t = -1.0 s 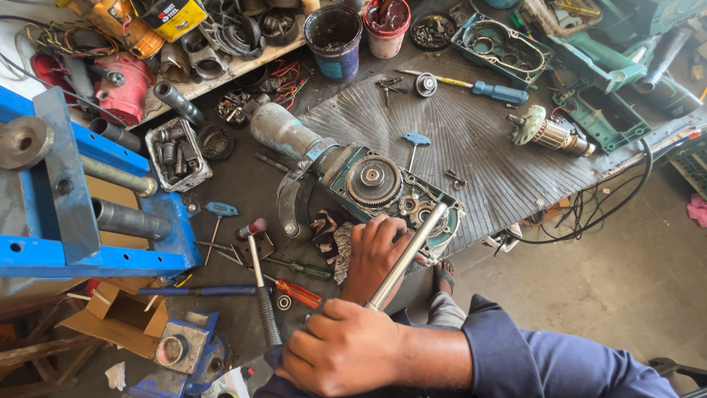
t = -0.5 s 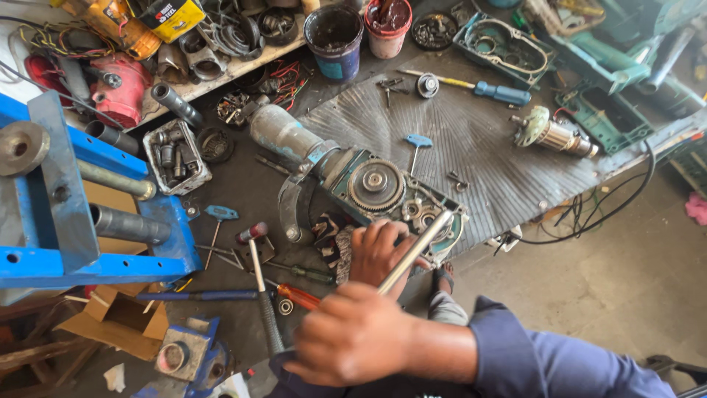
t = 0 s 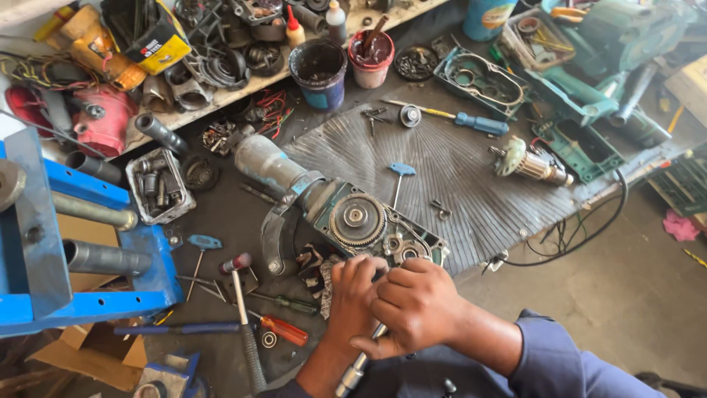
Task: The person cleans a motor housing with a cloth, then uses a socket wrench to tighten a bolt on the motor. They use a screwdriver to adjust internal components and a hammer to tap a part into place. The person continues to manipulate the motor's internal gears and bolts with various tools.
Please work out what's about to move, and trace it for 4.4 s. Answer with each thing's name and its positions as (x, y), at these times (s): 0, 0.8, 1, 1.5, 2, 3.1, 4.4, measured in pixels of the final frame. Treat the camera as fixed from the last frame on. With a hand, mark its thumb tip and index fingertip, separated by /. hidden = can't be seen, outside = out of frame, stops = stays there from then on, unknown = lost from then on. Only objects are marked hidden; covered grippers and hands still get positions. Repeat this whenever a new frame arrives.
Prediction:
L-shaped metal socket wrench: (376, 334) (424, 313) (399, 317) (323, 329) (216, 298) stops
dirty patterned cloth: (325, 283) (325, 283) (325, 283) (325, 283) (332, 281) (359, 323) (309, 294)
left hand: (395, 293)/(394, 272) (393, 307)/(403, 283) (386, 311)/(383, 291) (362, 355)/(355, 333) (249, 309)/(232, 295) (361, 346)/(344, 304) (358, 297)/(330, 281)
right hand: (356, 334)/(389, 305) (388, 384)/(393, 374) (407, 374)/(412, 364) (383, 378)/(351, 368) (359, 316)/(339, 286) (402, 347)/(369, 317) (438, 267)/(423, 254)

